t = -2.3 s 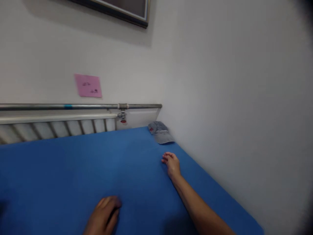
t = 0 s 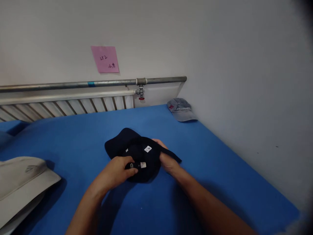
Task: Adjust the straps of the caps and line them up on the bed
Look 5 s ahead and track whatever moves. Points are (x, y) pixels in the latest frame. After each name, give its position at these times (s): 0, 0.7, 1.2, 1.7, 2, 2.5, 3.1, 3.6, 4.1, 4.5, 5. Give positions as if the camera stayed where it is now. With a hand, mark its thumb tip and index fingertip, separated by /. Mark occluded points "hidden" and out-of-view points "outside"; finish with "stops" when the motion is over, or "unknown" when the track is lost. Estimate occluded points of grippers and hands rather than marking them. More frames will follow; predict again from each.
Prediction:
dark navy baseball cap: (136, 153) (128, 160) (124, 160) (124, 162) (125, 162) (122, 163) (127, 163) (125, 161) stops
left hand: (137, 168)/(136, 167) (131, 167)/(131, 169) (124, 173)/(124, 173) (129, 174)/(129, 176) (131, 174)/(132, 174) (121, 176)/(128, 171) (119, 172)/(123, 168) (122, 170)/(123, 168) (124, 170)/(124, 167) stops
right hand: (150, 148)/(148, 142) (149, 161)/(141, 157) (148, 165)/(139, 159) (138, 174)/(130, 164) (134, 173)/(132, 176) (137, 169)/(136, 167) (141, 208)/(139, 213) (138, 171)/(137, 173) (136, 169)/(135, 168) (136, 170)/(135, 169) (135, 172)/(133, 172)

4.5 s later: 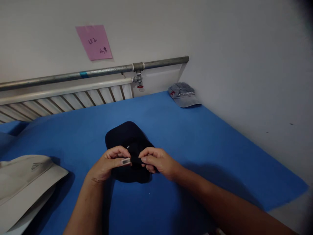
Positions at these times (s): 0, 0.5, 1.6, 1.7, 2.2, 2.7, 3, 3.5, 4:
left hand: (129, 160)/(128, 158) (130, 161)/(129, 158) (133, 165)/(134, 158) (131, 164)/(133, 157) (135, 164)/(133, 161) (124, 172)/(120, 172) (131, 171)/(124, 174) (129, 169)/(123, 173) (133, 177)/(134, 169)
right hand: (141, 160)/(140, 159) (141, 162)/(139, 162) (140, 163)/(140, 160) (142, 166)/(140, 159) (142, 165)/(139, 163) (142, 167)/(138, 168) (138, 169)/(135, 168) (141, 170)/(141, 172) (140, 168)/(139, 172)

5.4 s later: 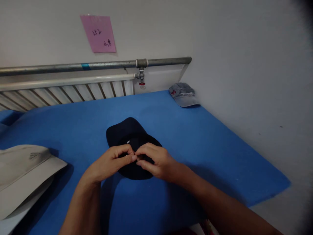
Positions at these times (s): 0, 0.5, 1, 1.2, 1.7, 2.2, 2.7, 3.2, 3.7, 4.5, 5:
left hand: (138, 155)/(133, 162) (136, 155)/(130, 161) (135, 158)/(129, 162) (134, 158)/(127, 162) (134, 160)/(129, 163) (126, 160)/(129, 154) (126, 157)/(128, 156) (127, 162)/(132, 160) (128, 151)/(131, 147) (128, 146)/(127, 140) (131, 146)/(130, 140)
right hand: (139, 162)/(136, 159) (140, 162)/(136, 157) (135, 166)/(139, 164) (135, 161)/(143, 166) (134, 160)/(143, 165) (139, 153)/(143, 157) (132, 154)/(128, 150) (129, 155)/(130, 154) (133, 150)/(134, 153) (134, 146)/(134, 149) (137, 147)/(137, 151)

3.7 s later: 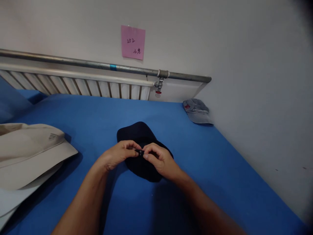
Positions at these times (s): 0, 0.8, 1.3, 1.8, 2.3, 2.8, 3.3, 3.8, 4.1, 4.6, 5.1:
left hand: (139, 154)/(141, 150) (141, 149)/(141, 143) (144, 150)/(143, 143) (147, 152)/(146, 146) (145, 150)/(143, 145) (145, 151)/(144, 147) (143, 151)/(142, 145) (143, 154)/(143, 148) (143, 151)/(145, 150) (149, 161)/(146, 162) (150, 162)/(145, 166)
right hand: (145, 154)/(145, 158) (147, 150)/(147, 153) (150, 152)/(149, 156) (149, 152)/(149, 157) (150, 151)/(149, 154) (148, 151)/(148, 153) (155, 150)/(150, 145) (154, 155)/(148, 153) (152, 154)/(149, 153) (152, 155)/(151, 156) (152, 158)/(151, 159)

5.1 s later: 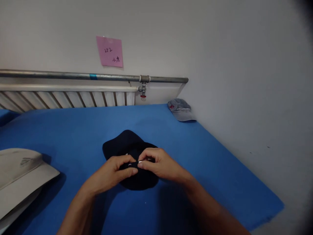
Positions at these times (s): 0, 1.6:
dark navy baseball cap: (132, 158) (115, 158)
left hand: (138, 169)/(133, 173) (84, 139)/(92, 144)
right hand: (139, 164)/(139, 165) (146, 152)/(144, 149)

